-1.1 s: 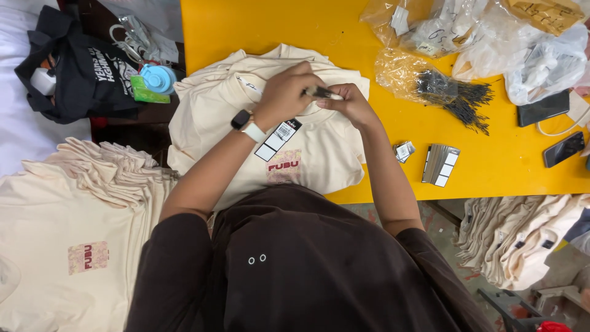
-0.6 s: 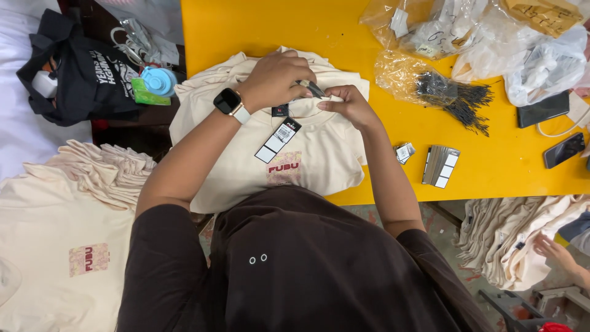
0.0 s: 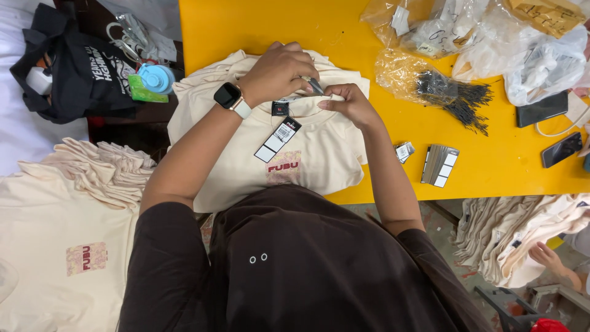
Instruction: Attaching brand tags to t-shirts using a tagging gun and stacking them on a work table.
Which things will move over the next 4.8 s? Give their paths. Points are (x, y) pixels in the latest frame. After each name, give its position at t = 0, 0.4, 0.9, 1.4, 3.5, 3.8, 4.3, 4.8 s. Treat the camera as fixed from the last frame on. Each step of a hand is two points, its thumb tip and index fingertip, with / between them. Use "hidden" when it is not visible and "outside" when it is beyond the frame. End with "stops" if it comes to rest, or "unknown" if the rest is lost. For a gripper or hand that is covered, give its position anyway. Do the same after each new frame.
black thread snips: (314, 86) (316, 86) (316, 85) (224, 15) hidden (231, 17) stops
cream FUBU t-shirt: (281, 152) (281, 152) (282, 153) (285, 151) (169, 229) (269, 275) (200, 307) outside
left hand: (313, 91)/(315, 84) (315, 91)/(317, 84) (314, 90)/(315, 82) (215, 24)/(226, 6) outside outside outside outside
right hand: (318, 104)/(328, 105) (318, 104)/(329, 105) (319, 103)/(330, 104) (329, 77)/(335, 61) unknown

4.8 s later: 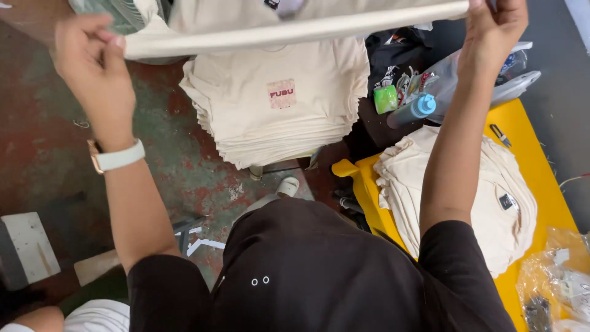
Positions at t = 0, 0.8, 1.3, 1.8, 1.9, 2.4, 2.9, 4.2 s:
cream FUBU t-shirt: (290, 23) (276, 80) stops
small barcode tag: (480, 321) (480, 321) (480, 321) (480, 320) (483, 322) (469, 312) (486, 325) (549, 328)
long black-and-white hang tag: outside outside outside outside outside outside outside (541, 327)
left hand: (115, 39)/(109, 23) (334, 140)/(339, 133) (429, 280)/(434, 278) (477, 315)/(481, 309) (483, 320)/(491, 313) (471, 305)/(475, 306) (484, 322)/(487, 320) (547, 321)/(563, 323)

